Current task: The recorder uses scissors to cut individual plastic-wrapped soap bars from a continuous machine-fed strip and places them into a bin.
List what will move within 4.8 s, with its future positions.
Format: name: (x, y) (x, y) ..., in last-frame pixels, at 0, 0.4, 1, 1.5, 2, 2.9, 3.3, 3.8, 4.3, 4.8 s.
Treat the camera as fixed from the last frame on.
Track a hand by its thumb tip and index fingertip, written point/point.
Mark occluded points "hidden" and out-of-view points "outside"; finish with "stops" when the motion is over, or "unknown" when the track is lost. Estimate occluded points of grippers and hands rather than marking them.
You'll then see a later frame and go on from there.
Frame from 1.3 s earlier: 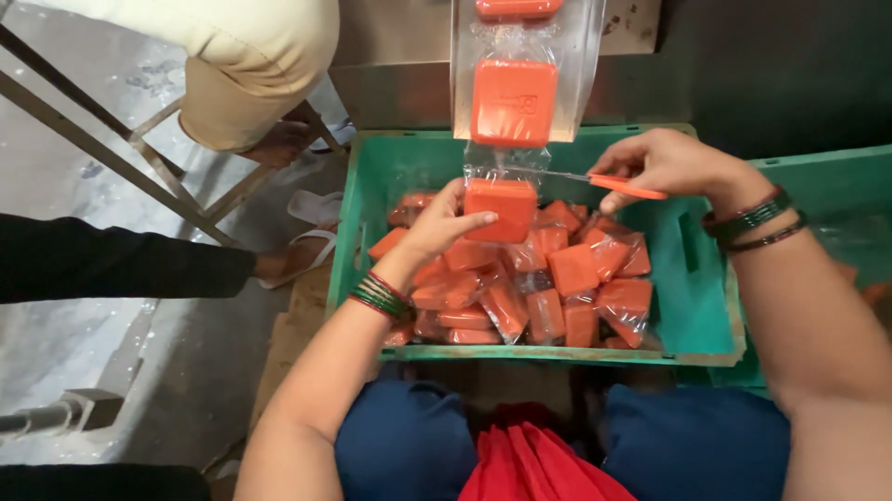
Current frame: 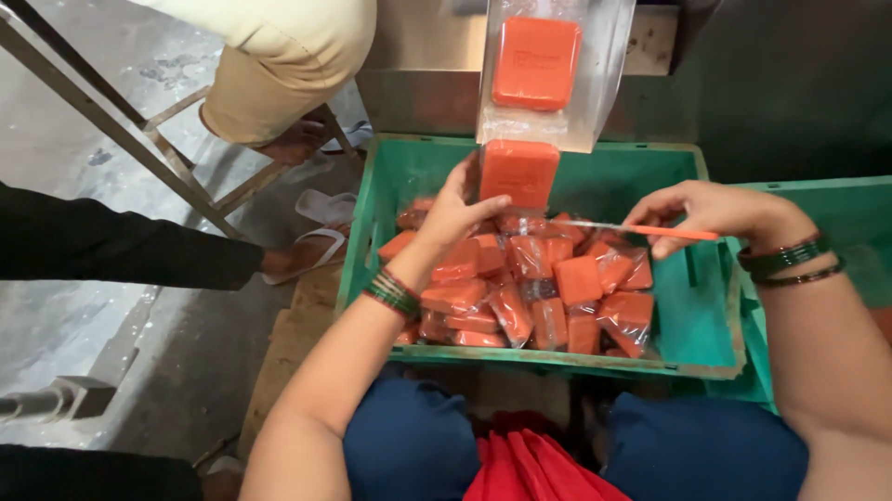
orange-handled scissors: (634, 230) (648, 192) (578, 182) (550, 197) (651, 205) (601, 182) (579, 191) (603, 205) (668, 182) (598, 171)
wrapped orange soap bar: (519, 174) (520, 199) (517, 220) (516, 261) (497, 268) (497, 268) (497, 268) (497, 268) hidden hidden
wrapped orange soap bar: (535, 63) (535, 63) (535, 63) (535, 63) (527, 158) (525, 215) (519, 230) (582, 278) stops
wrapped orange soap bar: hidden (551, 26) (551, 26) (551, 26) (551, 26) (551, 26) (551, 26) (551, 26) (533, 178) (524, 202)
left hand: (502, 200)/(477, 154) (510, 209)/(508, 189) (508, 233)/(510, 211) (503, 273)/(496, 255) (508, 196)/(481, 154) (514, 246)/(515, 212) (512, 257)/(513, 218) (488, 236)/(485, 221) (515, 192)/(509, 167) (508, 221)/(508, 192)
right hand: (656, 261)/(626, 235) (661, 221)/(647, 195) (597, 211)/(585, 185) (566, 223)/(558, 200) (670, 244)/(641, 217) (615, 209)/(599, 184) (591, 216)/(581, 194) (621, 236)/(606, 218) (678, 215)/(661, 186) (614, 199)/(598, 179)

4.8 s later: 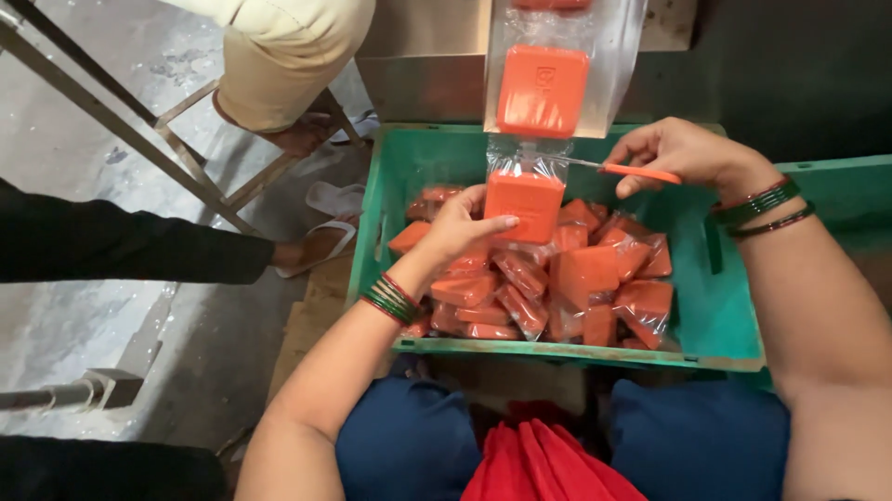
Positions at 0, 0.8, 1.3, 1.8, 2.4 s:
orange-handled scissors: (606, 167) (573, 196) (660, 193) (634, 162) (582, 173)
wrapped orange soap bar: (523, 207) (510, 248) hidden hidden hidden
wrapped orange soap bar: (542, 90) (542, 90) (529, 165) (532, 196) (518, 215)
left hand: (512, 220)/(513, 190) (501, 251)/(504, 225) (521, 172)/(506, 136) (516, 207)/(513, 176) (518, 229)/(521, 198)
right hand: (623, 196)/(606, 175) (586, 218)/(582, 198) (682, 231)/(651, 201) (651, 194)/(633, 168) (595, 200)/(586, 177)

